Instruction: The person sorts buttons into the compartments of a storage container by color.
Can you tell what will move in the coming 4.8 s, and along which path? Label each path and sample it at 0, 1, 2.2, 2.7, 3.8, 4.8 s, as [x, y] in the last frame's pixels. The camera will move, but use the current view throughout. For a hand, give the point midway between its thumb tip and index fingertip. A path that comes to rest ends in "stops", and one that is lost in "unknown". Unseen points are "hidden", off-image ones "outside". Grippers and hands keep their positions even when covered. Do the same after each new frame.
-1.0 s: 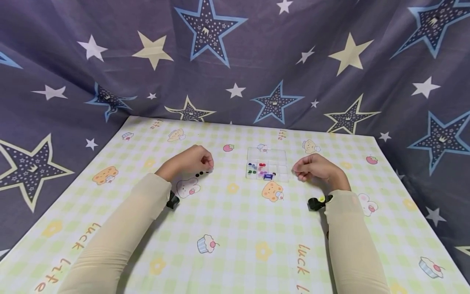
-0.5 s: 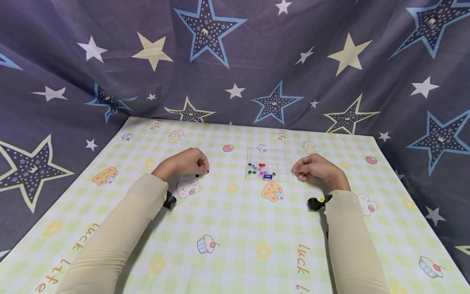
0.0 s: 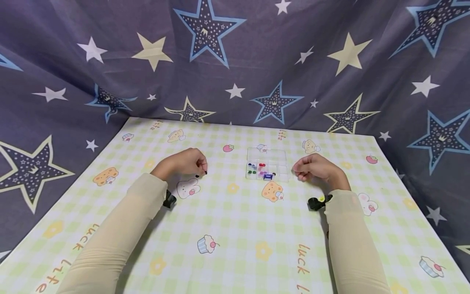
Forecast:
black button: [206, 172] [228, 164] [267, 164] [275, 166] hidden hidden
left hand: [199, 173] [221, 164] [258, 164] [266, 166] [222, 164] [190, 175]

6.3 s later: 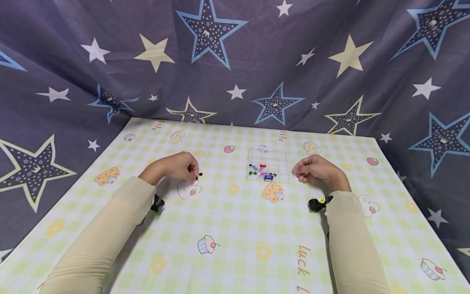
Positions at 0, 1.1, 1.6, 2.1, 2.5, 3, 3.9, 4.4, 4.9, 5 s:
black button: [197, 178] [242, 160] [264, 159] [274, 162] [273, 167] stops
left hand: [190, 178] [235, 161] [256, 160] [266, 162] [265, 162] [249, 160] [199, 170] [195, 174] stops

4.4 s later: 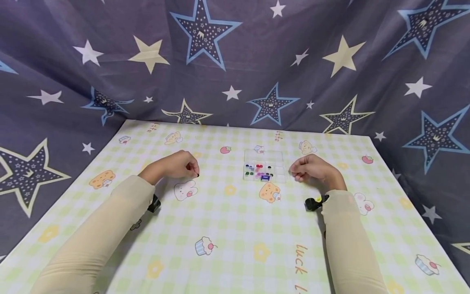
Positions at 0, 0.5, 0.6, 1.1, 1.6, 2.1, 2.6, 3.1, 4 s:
black button: [198, 175] [196, 176] [198, 175] [214, 168] [232, 163] [249, 162] [264, 164] [268, 170] [268, 170]
left hand: [192, 175] [189, 176] [191, 175] [206, 168] [223, 163] [239, 162] [255, 164] [260, 162] [241, 162]

